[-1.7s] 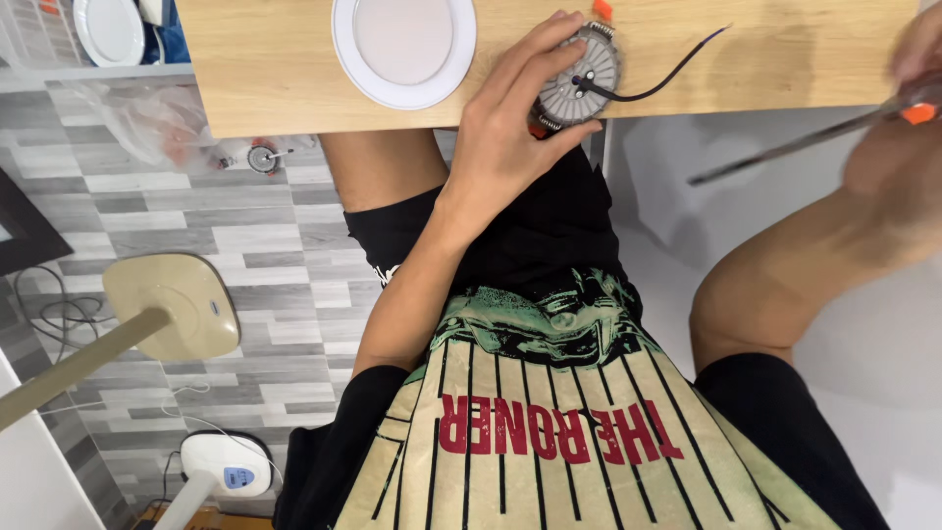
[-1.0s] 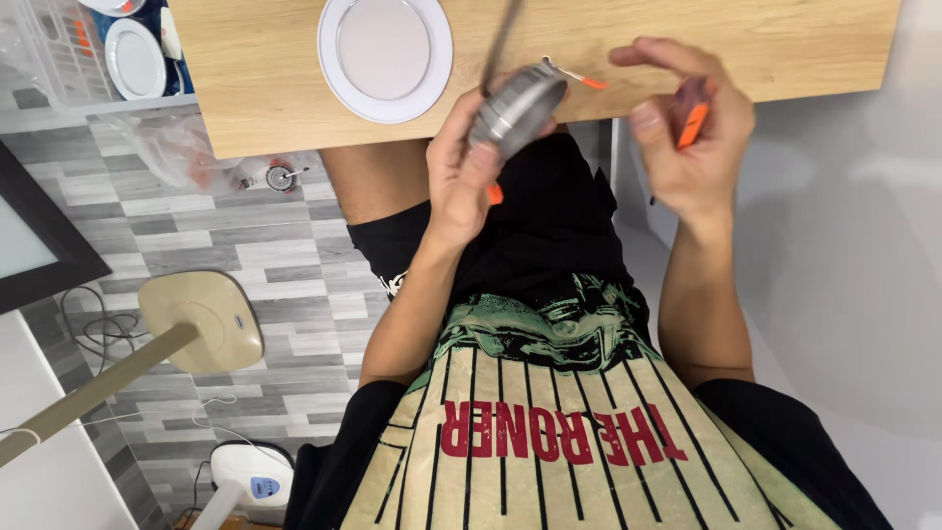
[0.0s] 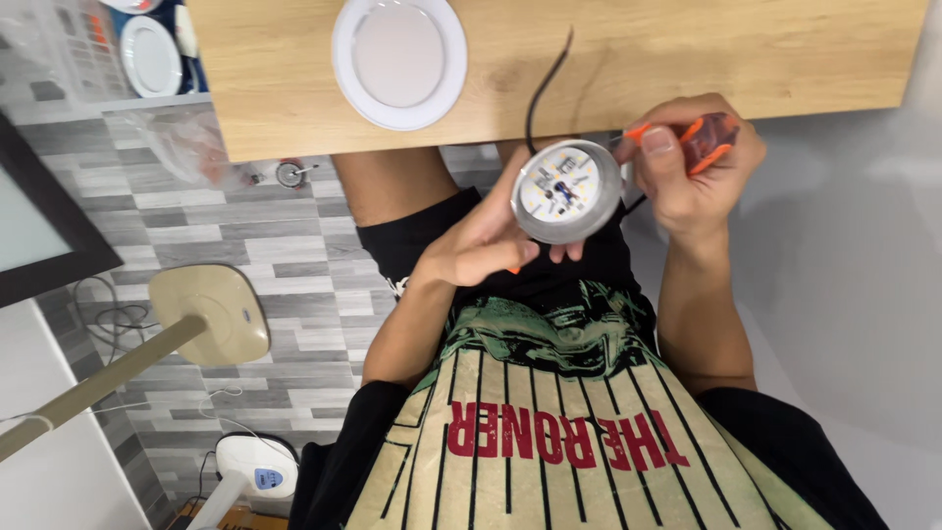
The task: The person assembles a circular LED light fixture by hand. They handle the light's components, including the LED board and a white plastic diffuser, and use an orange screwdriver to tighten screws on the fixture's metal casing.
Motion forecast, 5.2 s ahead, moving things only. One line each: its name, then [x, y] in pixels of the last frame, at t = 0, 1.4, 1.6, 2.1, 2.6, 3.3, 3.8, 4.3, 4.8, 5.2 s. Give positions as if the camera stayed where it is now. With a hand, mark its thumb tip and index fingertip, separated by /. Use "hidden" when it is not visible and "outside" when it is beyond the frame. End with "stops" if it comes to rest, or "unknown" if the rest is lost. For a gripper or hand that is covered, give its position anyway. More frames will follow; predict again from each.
orange screwdriver: [689, 155] [724, 116] [683, 68] [706, 1] stops
white plastic trim ring: [399, 56] [399, 56] [403, 44] [419, 41] [471, 83] [491, 87] [660, 71] [737, 98] [637, 85] [581, 132]
white plastic diffuser disc: [399, 54] [399, 54] [399, 42] [406, 45] [472, 86] [482, 98] [488, 86] hidden hidden hidden
right hand: [656, 132]/[645, 134] [709, 123]/[713, 76] [646, 87]/[655, 37] [574, 27]/outside [559, 105]/[565, 54] [507, 179]/[510, 163] [774, 94]/[766, 74] [858, 125]/[841, 109] [739, 94]/[723, 87] [630, 122]/[641, 109]

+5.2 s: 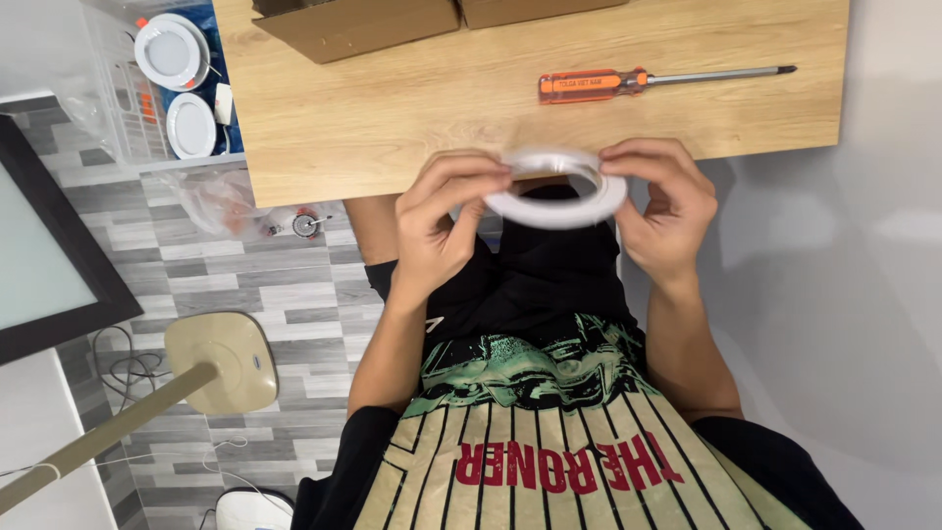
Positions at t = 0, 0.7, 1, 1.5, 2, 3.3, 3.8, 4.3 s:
white plastic trim ring: [556, 188] [541, 191] [535, 184] [530, 207] [532, 181] [504, 272] hidden hidden
left hand: [497, 193]/[516, 186] [489, 225]/[481, 202] [489, 227]/[468, 168] [479, 213]/[478, 221] [501, 221]/[487, 199] [444, 284]/[456, 276] [448, 305]/[451, 296] [448, 279]/[451, 278]
right hand: [599, 179]/[606, 168] [598, 213]/[612, 179] [604, 200]/[617, 155] [591, 201]/[591, 219] [577, 208]/[589, 182] [553, 279]/[549, 255] unknown

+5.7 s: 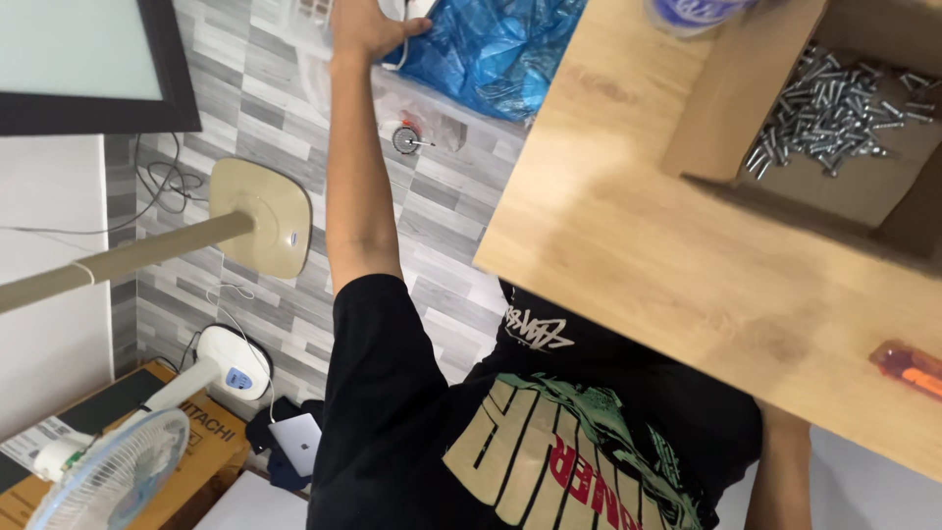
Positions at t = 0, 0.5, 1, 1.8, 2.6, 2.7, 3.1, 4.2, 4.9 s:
round metal light casing with LED board: hidden hidden hidden [221, 212] outside outside outside outside outside
white plastic trim ring: [371, 6] [371, 6] [379, 4] [214, 199] outside outside outside outside [872, 465]
white plastic diffuser disc: [370, 3] [370, 3] outside hidden hidden hidden outside [859, 446] [884, 407]

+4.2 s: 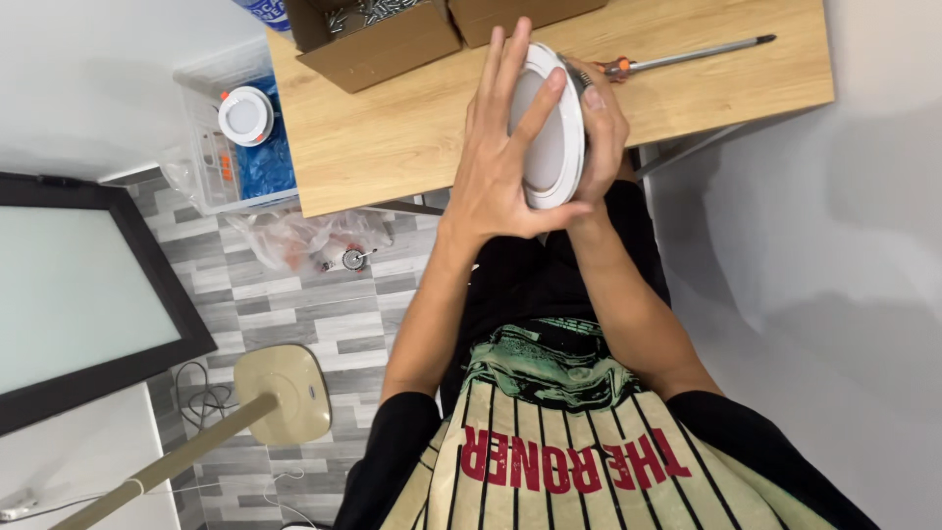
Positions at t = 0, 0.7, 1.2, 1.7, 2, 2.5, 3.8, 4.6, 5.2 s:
orange screwdriver: [651, 63] [651, 63] [651, 63] [651, 63] [651, 63] [651, 63] [758, 59] [694, 74] [675, 90]
round metal light casing with LED board: [581, 118] [592, 112] [492, 109] [574, 77] [593, 90] [579, 137] [561, 156] stops
white plastic trim ring: [546, 128] [491, 111] [456, 128] [433, 134] [417, 133] stops
white plastic diffuser disc: [539, 130] [567, 112] [470, 130] [473, 130] [479, 105] [482, 94] stops
left hand: [596, 215]/[565, 84] [464, 112]/[493, 53] [399, 129]/[459, 88] [376, 146]/[421, 99] [352, 157]/[346, 123] [533, 215]/[455, 133] [600, 192]/[529, 132] stops
right hand: [598, 101]/[560, 71] [633, 99]/[593, 63] [485, 81]/[480, 58] [624, 26]/[601, 53] [649, 42]/[584, 37] [633, 100]/[571, 89] [801, 45]/[792, 51] [755, 58]/[755, 64] [727, 75]/[723, 110]

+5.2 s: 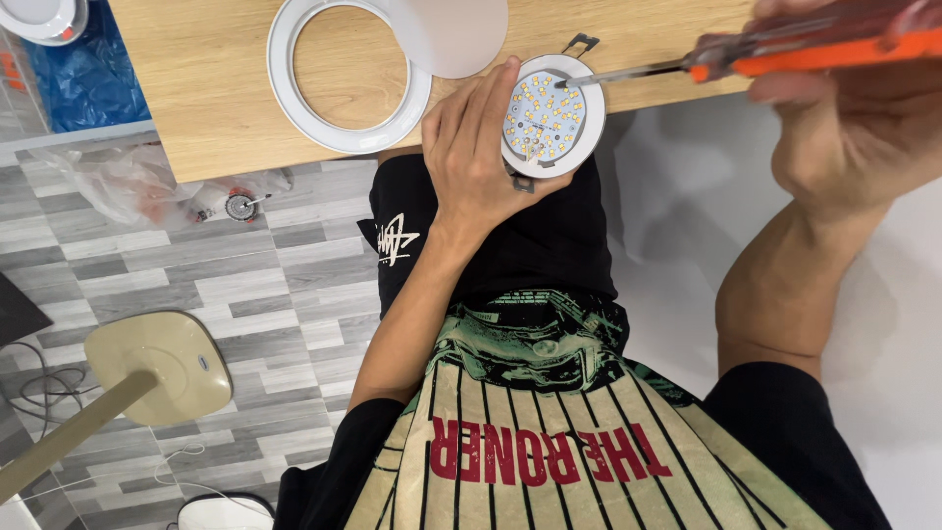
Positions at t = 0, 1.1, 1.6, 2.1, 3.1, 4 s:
orange screwdriver: [729, 59] [664, 40] [671, 46] [697, 69] [744, 113] [684, 136]
right hand: [783, 45]/[768, 90] [675, 53]/[685, 57] [666, 42]/[678, 52] unknown

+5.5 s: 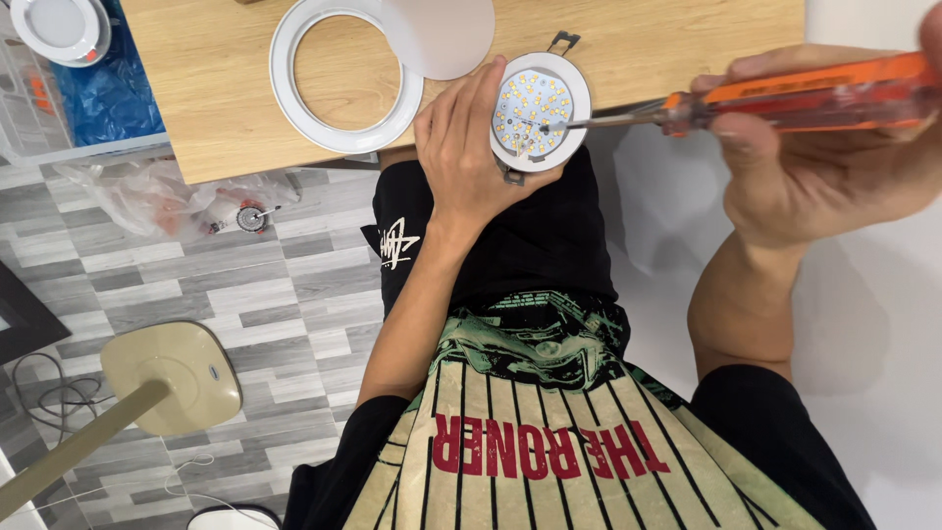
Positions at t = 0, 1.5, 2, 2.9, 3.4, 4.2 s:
orange screwdriver: [704, 110] [601, 180] [582, 222] [595, 138] [609, 131] [634, 72]
left hand: [573, 158]/[501, 76] [575, 165]/[503, 73] [554, 155]/[503, 68] [578, 164]/[502, 70] [583, 161]/[501, 68] [576, 152]/[505, 68]
right hand: [730, 109]/[837, 57] [603, 172]/[604, 167] [561, 221]/[549, 185] [572, 175]/[604, 110] [573, 175]/[645, 87] [630, 101]/[749, 16]

